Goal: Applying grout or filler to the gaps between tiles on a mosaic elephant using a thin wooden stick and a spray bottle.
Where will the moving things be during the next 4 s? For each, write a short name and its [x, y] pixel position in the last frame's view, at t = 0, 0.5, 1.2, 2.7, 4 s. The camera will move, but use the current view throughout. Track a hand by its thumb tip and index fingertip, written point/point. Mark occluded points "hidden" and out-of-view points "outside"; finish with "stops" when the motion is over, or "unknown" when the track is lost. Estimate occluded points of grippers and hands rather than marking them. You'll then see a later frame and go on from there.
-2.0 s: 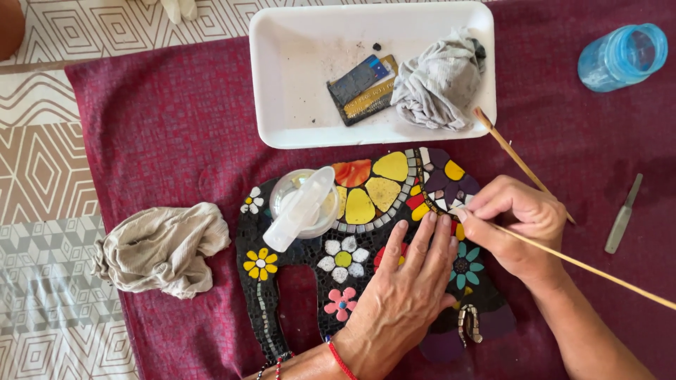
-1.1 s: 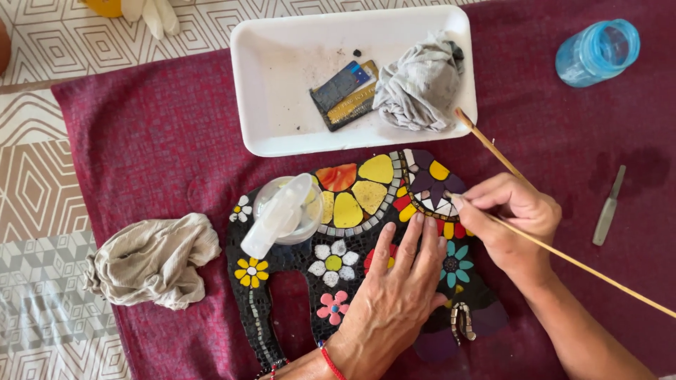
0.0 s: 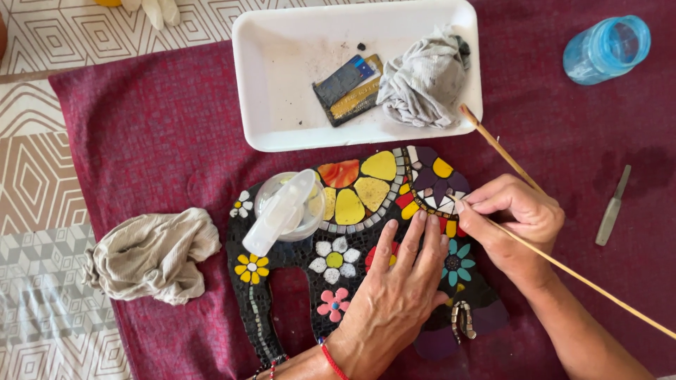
long thin wooden skewer: [565, 269] [567, 269] [576, 116] [251, 298] [252, 250]
clear plastic spray bottle: [288, 208] [288, 208] [288, 208] [318, 183] [517, 318]
left hand: [443, 297]/[446, 233] [444, 296]/[447, 234] [458, 295]/[464, 217] [300, 287]/[325, 276] [307, 279]/[330, 267]
right hand: [457, 200]/[476, 214] [458, 194]/[475, 210] [489, 148]/[482, 150] [287, 218]/[348, 108] [511, 275]/[487, 251]

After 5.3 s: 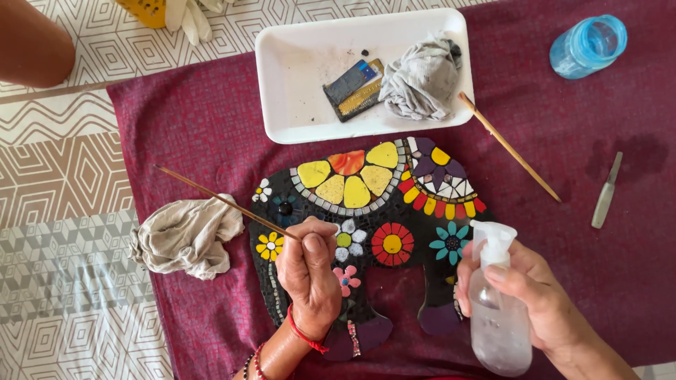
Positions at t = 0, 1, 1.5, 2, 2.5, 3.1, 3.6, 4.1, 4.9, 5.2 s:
long thin wooden skewer: [241, 209] [287, 170] [284, 168] [279, 166] [268, 163] [259, 169] [250, 171] [272, 160] [255, 241] [292, 203]
clear plastic spray bottle: [499, 306] [467, 302] [467, 277] [461, 284] [455, 321] [526, 329] [526, 332] [500, 309] [291, 173] [301, 174]
left hand: [312, 239]/[332, 233] [328, 236]/[353, 235] [327, 232]/[351, 232] [324, 233]/[349, 234] [318, 234]/[343, 231] [319, 234]/[343, 229] [318, 233]/[342, 231] [323, 234]/[347, 231] [296, 250]/[327, 246] [340, 262]/[369, 253]
right hand: [490, 271]/[468, 258] [456, 271]/[436, 252] [457, 239]/[435, 211] [443, 253]/[424, 231] [430, 298]/[418, 283] [513, 299]/[493, 274] [515, 300]/[499, 284] [487, 301]/[473, 267] [272, 218]/[261, 140] [299, 205]/[289, 108]

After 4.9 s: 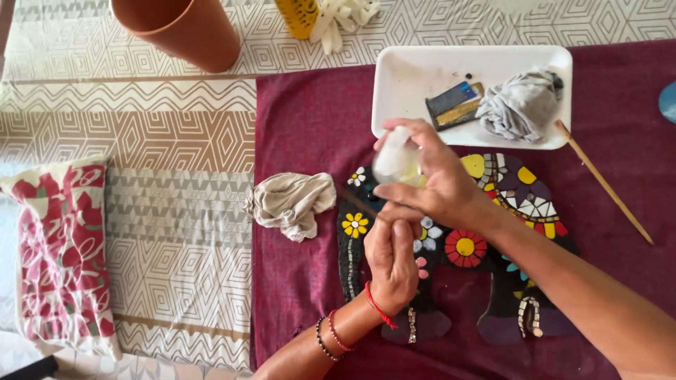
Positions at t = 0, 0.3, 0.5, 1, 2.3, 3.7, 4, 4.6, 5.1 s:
long thin wooden skewer: [364, 207] [402, 181] [465, 194] [675, 174] outside outside outside [638, 106] [623, 106]
clear plastic spray bottle: [399, 161] [411, 162] stops
left hand: [397, 220]/[421, 224] [435, 235]/[457, 237] [472, 239]/[492, 255] [543, 267]/[537, 228] [514, 260]/[517, 216] [540, 242]/[552, 194] [510, 295]/[518, 235] [505, 293]/[511, 236] [502, 293]/[510, 238]
right hand: [379, 193]/[384, 130] [411, 181]/[411, 109] [515, 140]/[509, 121] [609, 152]/[591, 152] [600, 168]/[575, 182] [570, 160]/[564, 167] [567, 163]/[568, 162] [554, 166]/[567, 156] [549, 167]/[562, 156]

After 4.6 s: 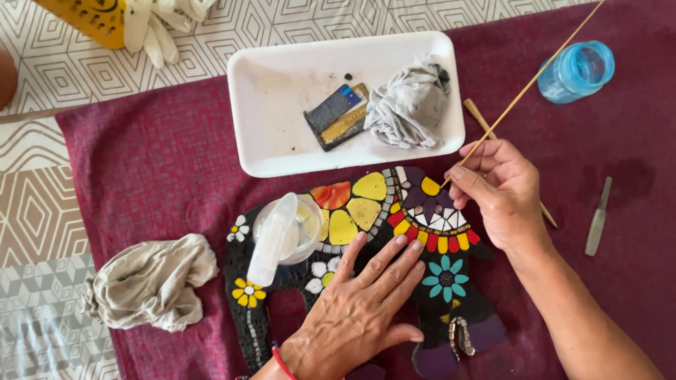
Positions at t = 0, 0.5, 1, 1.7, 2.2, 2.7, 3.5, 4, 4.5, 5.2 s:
long thin wooden skewer: [520, 96] [506, 97] [522, 103] [527, 101] [524, 105] [542, 184] [533, 220] [536, 212] [539, 209] [538, 221]
right hand: [452, 170]/[463, 157] [448, 172]/[458, 157] [452, 172]/[465, 160] [450, 174]/[464, 164] [448, 177]/[462, 168] [448, 177]/[465, 180] [437, 196]/[454, 203] [441, 197]/[458, 202] [442, 202]/[459, 207] [445, 208]/[463, 215]

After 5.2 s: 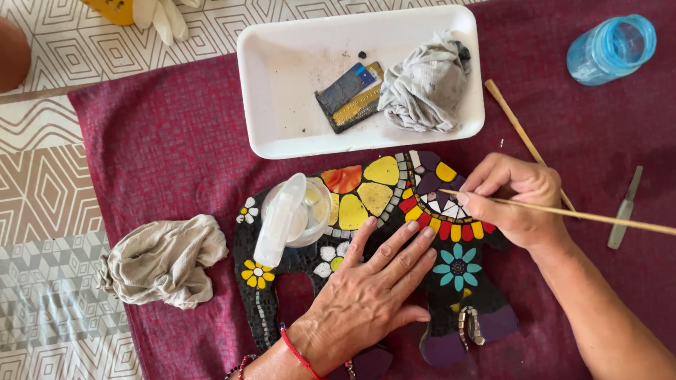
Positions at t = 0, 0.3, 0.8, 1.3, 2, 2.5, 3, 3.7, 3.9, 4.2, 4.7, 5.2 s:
long thin wooden skewer: [560, 211] [565, 219] [574, 229] [551, 100] [512, 107] [532, 108] [527, 108] [525, 110] [531, 112] [537, 111] [594, 192] [601, 198]
right hand: [460, 196]/[479, 202] [461, 204]/[484, 212] [467, 206]/[491, 216] [474, 171]/[471, 163] [460, 183]/[460, 182] [463, 179]/[463, 178] [461, 181]/[460, 180] [461, 178]/[462, 178] [464, 182]/[462, 180] [463, 182]/[461, 180] [497, 197]/[505, 199] [504, 210]/[517, 209]

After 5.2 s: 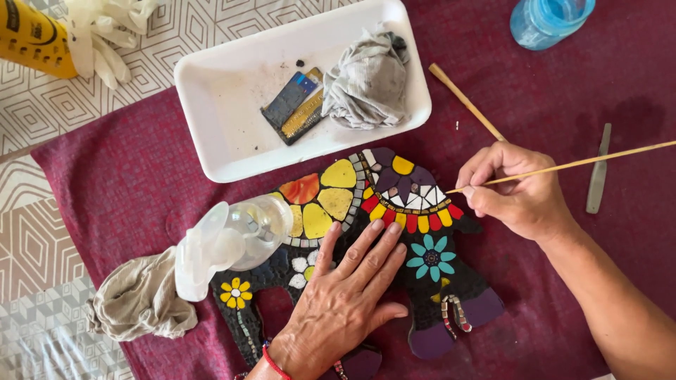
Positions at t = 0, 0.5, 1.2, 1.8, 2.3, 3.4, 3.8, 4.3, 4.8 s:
long thin wooden skewer: [562, 167] [559, 166] [558, 166] [558, 165] [540, 206] [533, 212] stops
right hand: [471, 193]/[482, 190] [468, 193]/[480, 190] [465, 190]/[477, 189] [468, 193]/[481, 191] [446, 202]/[461, 207] [442, 208]/[455, 210] stops

